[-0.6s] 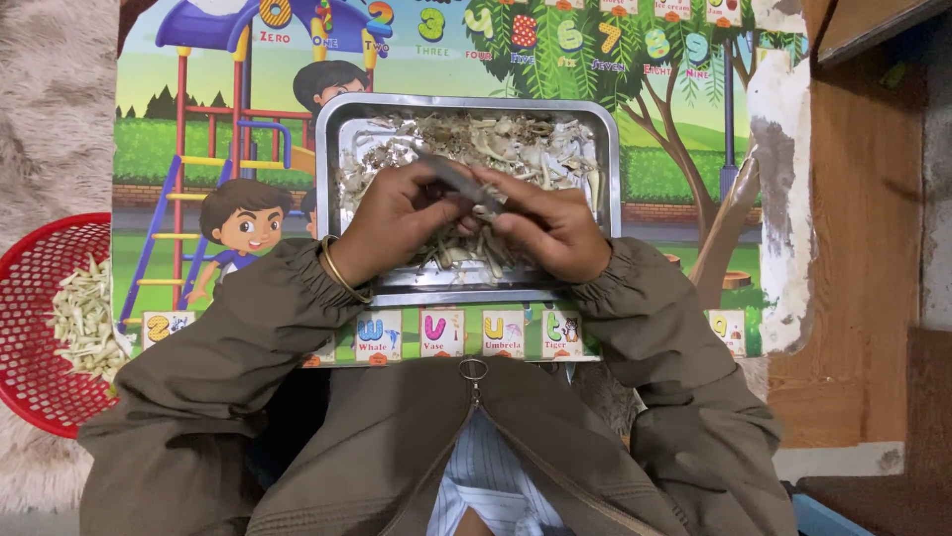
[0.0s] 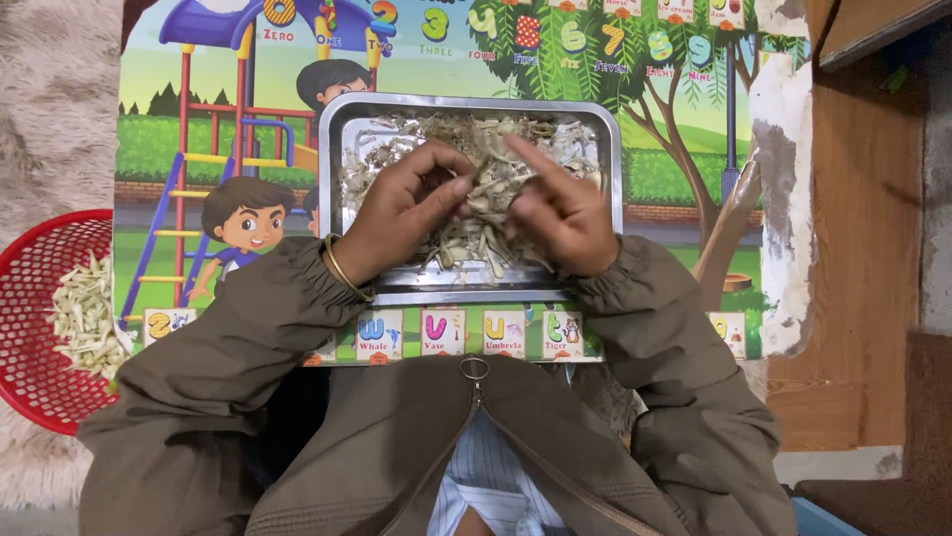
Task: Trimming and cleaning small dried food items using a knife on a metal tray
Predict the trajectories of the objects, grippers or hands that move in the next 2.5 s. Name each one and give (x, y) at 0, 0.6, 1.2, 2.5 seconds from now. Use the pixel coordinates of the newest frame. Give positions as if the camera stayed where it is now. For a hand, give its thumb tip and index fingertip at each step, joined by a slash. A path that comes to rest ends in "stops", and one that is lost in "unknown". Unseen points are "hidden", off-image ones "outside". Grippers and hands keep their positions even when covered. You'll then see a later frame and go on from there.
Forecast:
small knife: (495, 161) (477, 178) (467, 186) (472, 185)
small dried food piece: (476, 177) (486, 203) (483, 195) (475, 205)
left hand: (463, 186)/(472, 176) (472, 197)/(487, 198) (470, 198)/(481, 187) (459, 187)/(485, 171)
right hand: (521, 204)/(510, 147) (503, 211)/(481, 167) (501, 215)/(483, 164) (508, 213)/(503, 149)

